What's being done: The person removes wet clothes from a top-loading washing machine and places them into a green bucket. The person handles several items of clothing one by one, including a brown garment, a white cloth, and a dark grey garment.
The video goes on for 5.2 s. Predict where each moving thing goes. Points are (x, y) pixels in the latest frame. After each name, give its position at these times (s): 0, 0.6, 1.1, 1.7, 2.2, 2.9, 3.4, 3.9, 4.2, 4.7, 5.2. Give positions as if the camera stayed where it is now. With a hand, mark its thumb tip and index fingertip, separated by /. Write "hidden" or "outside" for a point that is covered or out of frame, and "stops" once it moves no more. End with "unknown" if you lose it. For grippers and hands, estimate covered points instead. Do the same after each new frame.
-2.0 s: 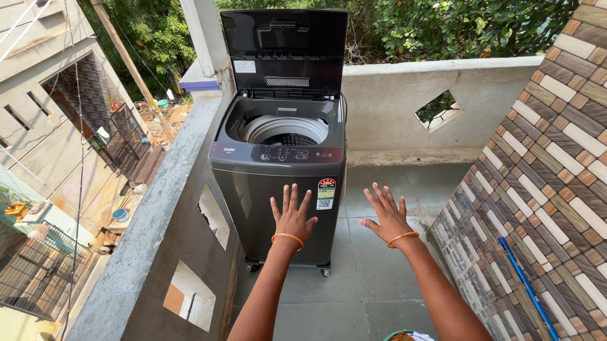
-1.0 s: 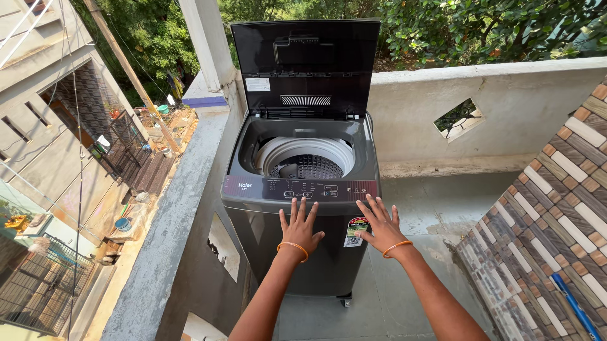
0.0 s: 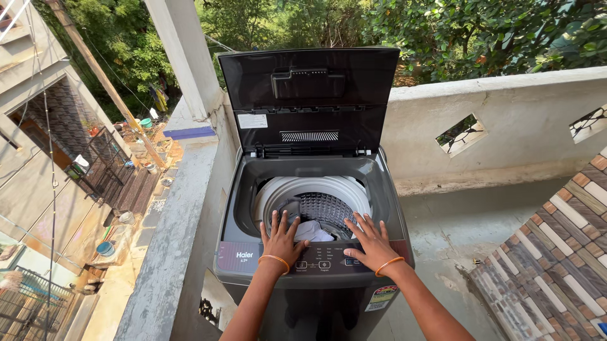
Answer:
left hand: (307, 241)/(297, 218) (296, 237)/(291, 228) (296, 235)/(295, 226) (293, 222)/(291, 203) (299, 202)/(297, 185) (299, 178)/(299, 150) (291, 174)/(287, 148) (289, 174)/(287, 148) (289, 175)/(283, 148) (290, 173)/(292, 148) (300, 207)/(303, 195)
right hand: (344, 253)/(346, 220) (325, 245)/(334, 224) (322, 239)/(329, 228) (324, 227)/(332, 215) (320, 205)/(328, 193) (307, 180)/(307, 154) (302, 175)/(300, 149) (299, 176)/(298, 151) (300, 179)/(301, 154) (304, 197)/(304, 174) (309, 238)/(306, 223)

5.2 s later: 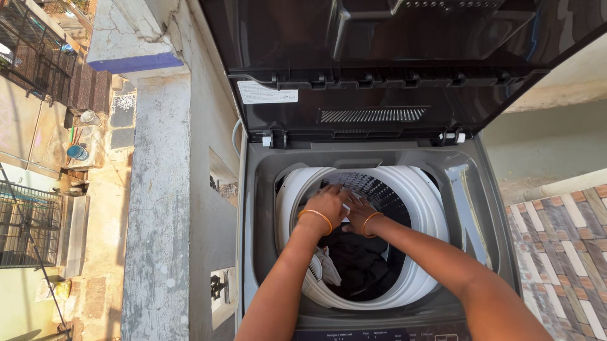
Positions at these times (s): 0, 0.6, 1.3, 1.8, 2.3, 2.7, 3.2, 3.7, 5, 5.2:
white cloth: (345, 212) (345, 212) (345, 212) (345, 212) (345, 212) (345, 212) (345, 212) (345, 212) (333, 198) (331, 196)
left hand: (345, 211)/(348, 190) (320, 222)/(318, 213) (317, 218)/(316, 206) (339, 213)/(338, 188) (321, 167)/(323, 168) (229, 128)/(233, 128) (163, 157)/(166, 151) (181, 165)/(181, 167) (319, 207)/(318, 203) (328, 212)/(323, 203)
right hand: (344, 229)/(338, 203) (337, 222)/(333, 202) (331, 226)/(324, 203) (344, 201)/(336, 198) (376, 172)/(366, 165) (309, 170)/(294, 147) (207, 161)/(194, 145) (204, 158)/(197, 153) (342, 206)/(338, 192) (337, 215)/(332, 198)

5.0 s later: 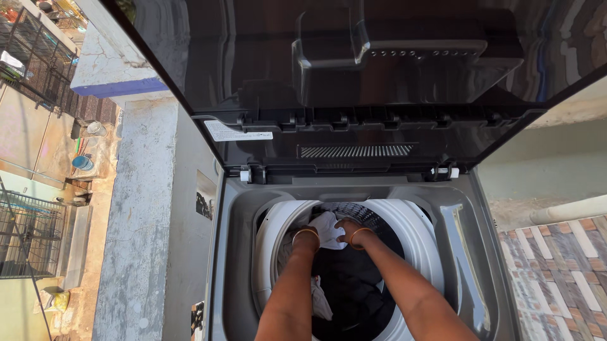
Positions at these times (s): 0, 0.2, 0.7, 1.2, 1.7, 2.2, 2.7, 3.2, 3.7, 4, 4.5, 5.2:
white cloth: (328, 231) (326, 229) (330, 226) (332, 225) (338, 231) (335, 247) (339, 235) (343, 232) (345, 238) (340, 217) (389, 188) (377, 260)
left hand: (314, 241)/(313, 237) (323, 247)/(318, 237) (324, 248)/(318, 229) (324, 249)/(317, 238) (335, 258)/(330, 249) (345, 249)/(334, 222) (341, 255)/(325, 209) (347, 254)/(326, 207) (352, 248)/(346, 211) (350, 222)/(328, 186) outside/(410, 212) (371, 320)/(348, 230)
right hand: (337, 241)/(333, 226) (331, 251)/(327, 232) (331, 252)/(324, 233) (336, 250)/(334, 248) (329, 257)/(329, 224) (331, 240)/(331, 231) (338, 233)/(336, 224) (354, 225)/(342, 218) (361, 230)/(351, 216) (380, 250)/(375, 213) (353, 280)/(361, 244) (411, 228)/(381, 226)

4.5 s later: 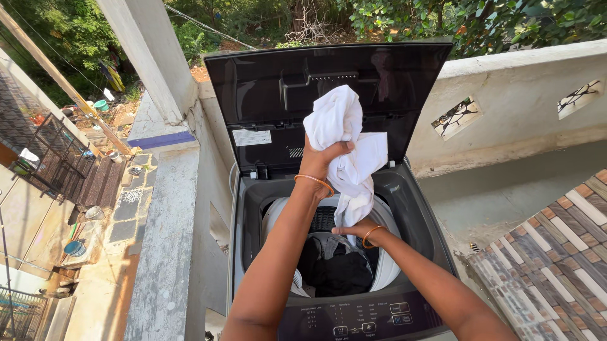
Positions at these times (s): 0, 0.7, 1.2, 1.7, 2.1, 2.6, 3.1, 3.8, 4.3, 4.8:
white cloth: (343, 147) (348, 206) (369, 208) (447, 239) (502, 276) outside outside outside outside outside
left hand: (350, 147)/(337, 114) (341, 211)/(326, 183) (356, 200)/(351, 188) (446, 253)/(414, 210) (520, 307)/(473, 243) outside/(518, 306) outside outside outside outside
right hand: (337, 234)/(342, 220) (366, 184)/(349, 190) (390, 212)/(380, 207) (508, 229)/(460, 220) (530, 276)/(494, 252) outside/(545, 325) outside outside outside outside

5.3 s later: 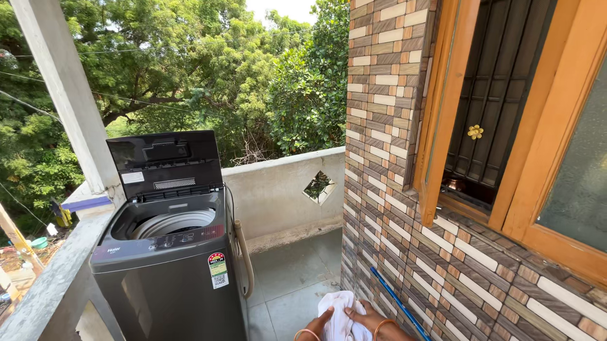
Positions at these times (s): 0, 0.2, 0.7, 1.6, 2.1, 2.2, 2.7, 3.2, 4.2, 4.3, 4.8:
white cloth: (342, 319) (345, 320) (356, 330) outside outside outside outside outside outside outside outside
left hand: (335, 303)/(331, 314) (335, 299)/(338, 315) (342, 308)/(346, 323) outside outside outside outside outside outside outside outside
right hand: (341, 307)/(357, 299) (347, 302)/(363, 296) (357, 309)/(369, 302) outside outside outside outside outside outside outside outside

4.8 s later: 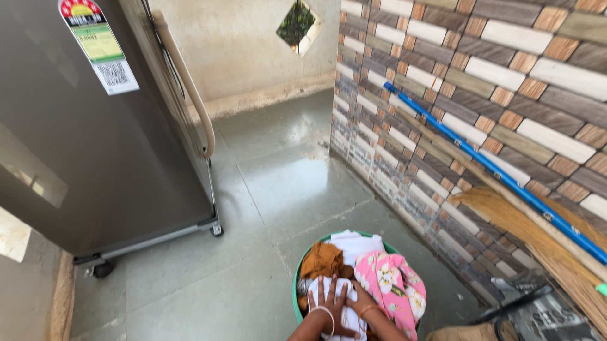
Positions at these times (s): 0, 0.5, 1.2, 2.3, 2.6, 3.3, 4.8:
white cloth: (336, 306) (342, 326) (340, 326) (344, 335) stops
left hand: (355, 334)/(344, 282) outside/(351, 296) outside/(349, 297) outside/(348, 303) outside/(351, 308) outside/(346, 300) outside/(349, 305)
right hand: (338, 296)/(345, 273) (354, 319)/(361, 299) outside/(355, 299) outside/(352, 300) outside/(353, 303) outside/(351, 300) outside/(352, 312)

